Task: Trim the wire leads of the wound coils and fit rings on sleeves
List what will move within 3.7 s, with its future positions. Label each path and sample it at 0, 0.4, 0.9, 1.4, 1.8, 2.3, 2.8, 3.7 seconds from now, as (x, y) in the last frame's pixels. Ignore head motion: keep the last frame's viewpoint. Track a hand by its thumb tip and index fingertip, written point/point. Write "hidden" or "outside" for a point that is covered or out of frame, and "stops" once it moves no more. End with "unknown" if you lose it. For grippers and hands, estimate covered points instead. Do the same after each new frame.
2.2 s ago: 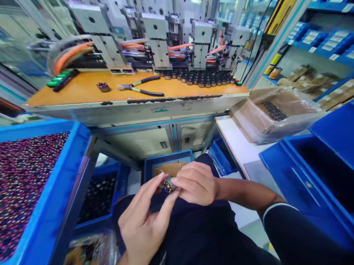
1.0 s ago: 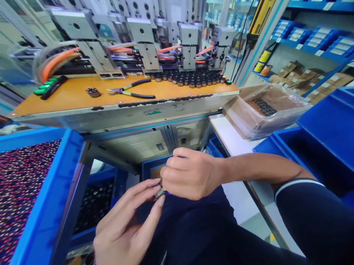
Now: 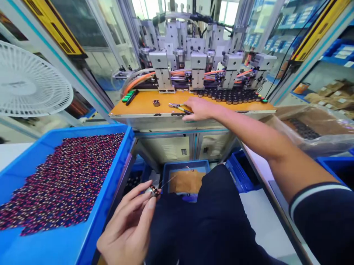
copper-wound coil in metal sleeve: (153, 191) (173, 184) (182, 188) (184, 187) (185, 188) (187, 189) (186, 193) (166, 193)
green and black wire cutters: (181, 108) (212, 187) (208, 202) (210, 202) (208, 194) (215, 202) (211, 204) (197, 110)
left hand: (153, 200)/(151, 194) (172, 193)/(174, 188) (183, 198)/(185, 191) (185, 197)/(186, 190) (184, 197)/(186, 191) (186, 203)/(172, 186) (187, 205)/(172, 195) (167, 196)/(163, 187)
right hand: (185, 118)/(185, 109) (219, 201)/(203, 183) (222, 223)/(198, 195) (223, 222)/(200, 196) (220, 212)/(200, 189) (234, 225)/(205, 195) (229, 227)/(200, 198) (204, 126)/(192, 109)

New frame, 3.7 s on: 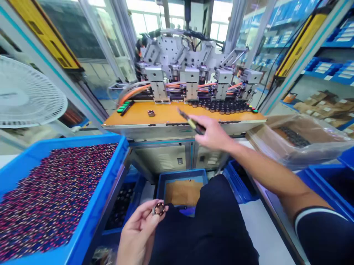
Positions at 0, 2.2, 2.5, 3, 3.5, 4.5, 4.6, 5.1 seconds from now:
copper-wound coil in metal sleeve: (151, 113) (151, 113) (149, 113) (162, 187) (175, 209) (189, 216) (192, 214) (195, 220)
green and black wire cutters: (191, 122) (179, 110) (178, 112) (183, 113) stops
left hand: (159, 212)/(155, 203) (111, 136)/(100, 126) (160, 113)/(146, 105) (165, 196)/(141, 173) (176, 214)/(154, 193) (187, 222)/(185, 210) (190, 226)/(188, 210) (194, 225)/(191, 212)
right hand: (198, 137)/(187, 120) (176, 114)/(180, 113) (177, 114)/(181, 113) (179, 174)/(174, 156) (204, 249)/(201, 245) (203, 216)/(205, 212) (201, 228)/(204, 214) (203, 222)/(206, 215)

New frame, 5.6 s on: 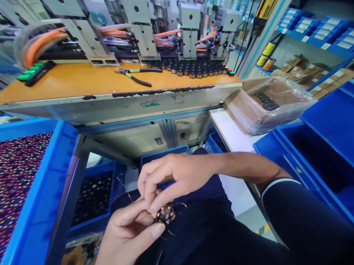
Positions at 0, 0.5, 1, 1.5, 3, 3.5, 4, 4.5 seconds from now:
copper-wound coil in metal sleeve: (165, 213) (151, 212) (151, 214) (148, 217) (150, 220) (154, 202) (154, 200) (160, 196)
left hand: (161, 220)/(160, 199) (150, 220)/(145, 204) (150, 224)/(144, 200) (152, 230)/(148, 206) (147, 238)/(155, 209) (161, 216)/(156, 189) (157, 221)/(145, 219) (160, 202)/(162, 190)
right hand: (152, 213)/(154, 211) (156, 202)/(163, 196) (158, 206)/(158, 211) (159, 209)/(162, 211) (159, 224)/(161, 215) (159, 205)/(161, 204) (162, 193)/(165, 195) (164, 204)/(168, 198)

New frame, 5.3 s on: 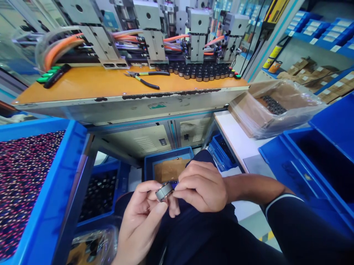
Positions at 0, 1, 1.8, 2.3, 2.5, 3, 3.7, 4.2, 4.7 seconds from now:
copper-wound coil in metal sleeve: (164, 192) (168, 191) (163, 187) (160, 185) (164, 183) (169, 182) (162, 184) (159, 192) (139, 188)
left hand: (164, 200)/(162, 187) (149, 213)/(144, 199) (165, 192)/(149, 197) (165, 195)/(149, 191) (144, 178)/(148, 174) (170, 191)/(164, 174) (162, 190)/(162, 183) (158, 200)/(160, 193) (137, 198)/(139, 194)
right hand: (173, 192)/(176, 192) (172, 187)/(175, 190) (172, 178)/(177, 185) (160, 203)/(160, 194) (162, 202)/(161, 180) (175, 186)/(172, 179) (188, 164)/(191, 171) (165, 188)/(174, 186) (143, 110)/(150, 106)

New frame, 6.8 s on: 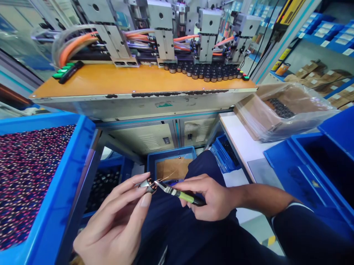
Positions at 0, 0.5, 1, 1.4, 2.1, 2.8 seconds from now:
copper-wound coil in metal sleeve: hidden (151, 187) (157, 186) (158, 187) (156, 186) (140, 189)
green and black wire cutters: (181, 195) (189, 185) (190, 194) (188, 195) (187, 189) (191, 179)
right hand: (193, 210)/(167, 193) (198, 202)/(176, 184) (204, 212)/(175, 188) (202, 216)/(173, 194) (199, 205)/(177, 195) (200, 198)/(178, 176)

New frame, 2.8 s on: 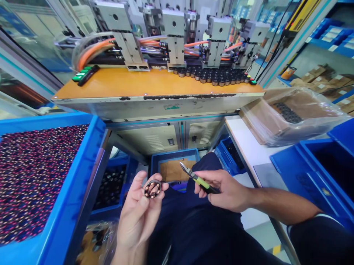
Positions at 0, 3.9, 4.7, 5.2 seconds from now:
left hand: (149, 195)/(144, 174) (296, 129)/(291, 128) (316, 119)/(316, 110) (310, 148)/(317, 141)

